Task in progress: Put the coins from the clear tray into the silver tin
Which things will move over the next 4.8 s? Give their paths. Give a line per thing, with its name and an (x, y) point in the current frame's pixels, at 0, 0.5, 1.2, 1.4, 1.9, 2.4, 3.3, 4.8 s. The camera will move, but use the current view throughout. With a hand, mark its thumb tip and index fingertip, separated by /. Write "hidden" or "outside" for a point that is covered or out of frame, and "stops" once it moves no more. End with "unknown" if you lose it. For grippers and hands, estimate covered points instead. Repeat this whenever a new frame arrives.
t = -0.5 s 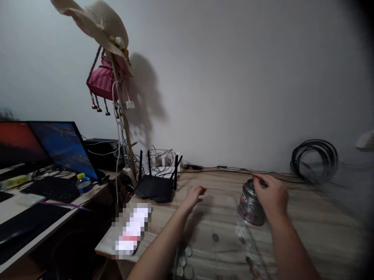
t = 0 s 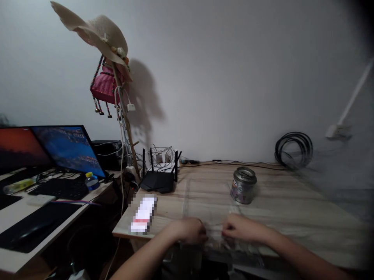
handful of coins: hidden hidden hidden hidden (195, 222) (186, 223) (174, 231) (187, 207)
right hand: (224, 229)/(225, 233) (228, 241)/(230, 244) unknown

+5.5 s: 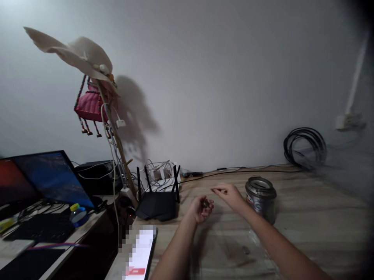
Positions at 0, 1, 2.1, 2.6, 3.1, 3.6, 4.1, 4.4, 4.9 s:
handful of coins: (204, 207) (207, 211) (208, 212) (212, 216) (208, 217) (211, 218) (211, 216) stops
left hand: (207, 198)/(212, 202) (209, 202)/(214, 204) (211, 207)/(214, 204) (218, 210)/(219, 204) (215, 215)/(218, 207) (218, 214)/(215, 205) (218, 211)/(222, 208) (214, 208)/(219, 207) (210, 200)/(219, 206)
right hand: (215, 190)/(213, 192) (214, 203)/(212, 203) (253, 178)/(250, 175) (215, 210)/(211, 210) (257, 180)/(253, 179) (239, 183)/(235, 180) (224, 194)/(223, 197) (257, 178)/(258, 178) (233, 187)/(229, 184)

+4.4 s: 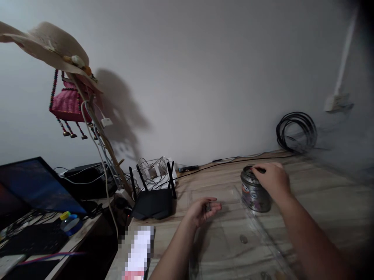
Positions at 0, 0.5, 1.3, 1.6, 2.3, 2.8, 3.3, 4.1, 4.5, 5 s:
left hand: (211, 202)/(216, 200) (206, 194)/(215, 199) (205, 198)/(212, 197) (204, 195)/(212, 197) (200, 193)/(212, 197) (194, 191)/(209, 194) (195, 189)/(209, 192) (219, 222)/(224, 224) unknown
right hand: (252, 167)/(253, 168) (229, 179)/(224, 176) (250, 168)/(252, 169) (249, 167)/(247, 166) (248, 170)/(249, 169) (243, 171)/(240, 167) (224, 181)/(221, 180) (259, 271)/(256, 268) outside outside

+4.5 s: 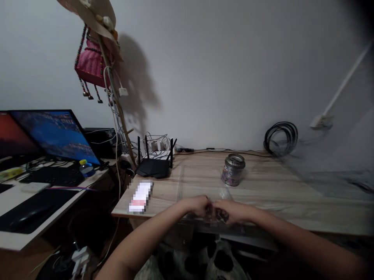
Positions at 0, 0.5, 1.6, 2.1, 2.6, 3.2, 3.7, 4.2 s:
handful of coins: hidden hidden (196, 200) (202, 202) (203, 202) (206, 200) (205, 200) (208, 200)
right hand: (228, 224)/(216, 216) (227, 221)/(221, 219) (223, 220)/(219, 222) (232, 221)/(226, 216) (231, 220)/(228, 220) (213, 184)/(211, 187) (236, 157)/(234, 156) (225, 163)/(223, 162)

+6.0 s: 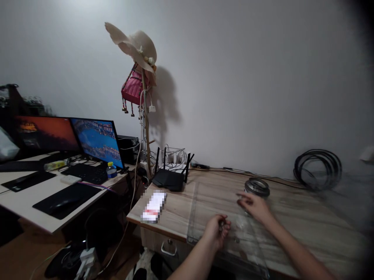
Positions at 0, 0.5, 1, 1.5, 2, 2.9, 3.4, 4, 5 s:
handful of coins: (223, 224) (223, 219) (221, 225) (219, 222) (222, 215) (220, 227) hidden hidden hidden
left hand: (224, 215)/(226, 216) (221, 215)/(224, 214) (222, 216)/(224, 214) (222, 219)/(219, 212) (221, 211)/(223, 212) (217, 214)/(222, 216) (211, 208)/(221, 213) (210, 208)/(221, 210) (207, 203)/(221, 203)
right hand: (241, 199)/(237, 195) (260, 180)/(257, 179) (226, 221)/(223, 220) (262, 180)/(261, 181) (226, 204)/(223, 206) (258, 181)/(258, 181) (220, 225)/(216, 222) (259, 180)/(259, 181) (223, 222)/(218, 222)

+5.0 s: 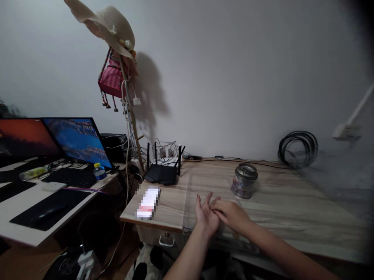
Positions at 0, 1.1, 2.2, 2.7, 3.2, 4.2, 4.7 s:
left hand: (200, 194)/(213, 192) (193, 203)/(196, 205) (197, 212)/(203, 212) (215, 217)/(221, 219) (225, 210)/(230, 210) (212, 205)/(215, 203) (205, 203)/(208, 201)
right hand: (217, 211)/(212, 211) (199, 227)/(193, 228) (226, 234)/(221, 240) unknown

